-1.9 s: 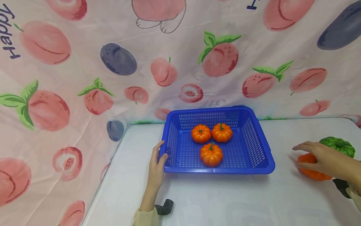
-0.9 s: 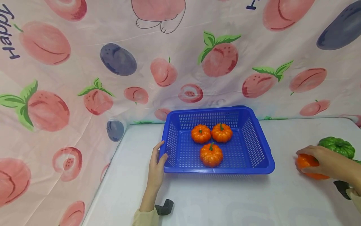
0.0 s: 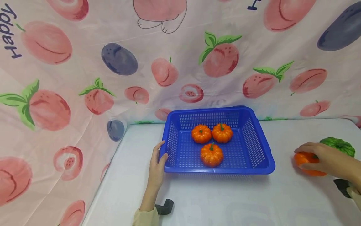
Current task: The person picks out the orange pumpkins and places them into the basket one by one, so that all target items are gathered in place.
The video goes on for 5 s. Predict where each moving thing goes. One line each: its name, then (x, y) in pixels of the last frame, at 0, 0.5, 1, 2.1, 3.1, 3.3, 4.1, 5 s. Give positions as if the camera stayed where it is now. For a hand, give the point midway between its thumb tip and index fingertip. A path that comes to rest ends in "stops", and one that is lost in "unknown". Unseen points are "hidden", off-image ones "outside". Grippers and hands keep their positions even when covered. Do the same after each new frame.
orange pumpkin: (310, 163) (305, 159) (300, 156) (287, 148) (278, 143) (277, 142) (269, 140) hidden
right hand: (301, 162) (298, 159) (292, 156) (276, 148) (269, 143) (267, 142) (259, 140) unknown

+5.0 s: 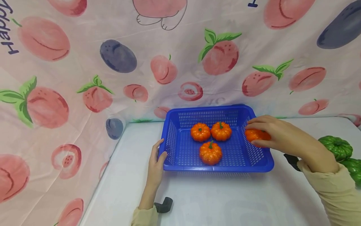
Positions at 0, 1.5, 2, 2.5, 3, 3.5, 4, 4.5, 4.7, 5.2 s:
orange pumpkin: hidden (238, 138) (235, 143) (233, 144) (232, 146) (232, 146) stops

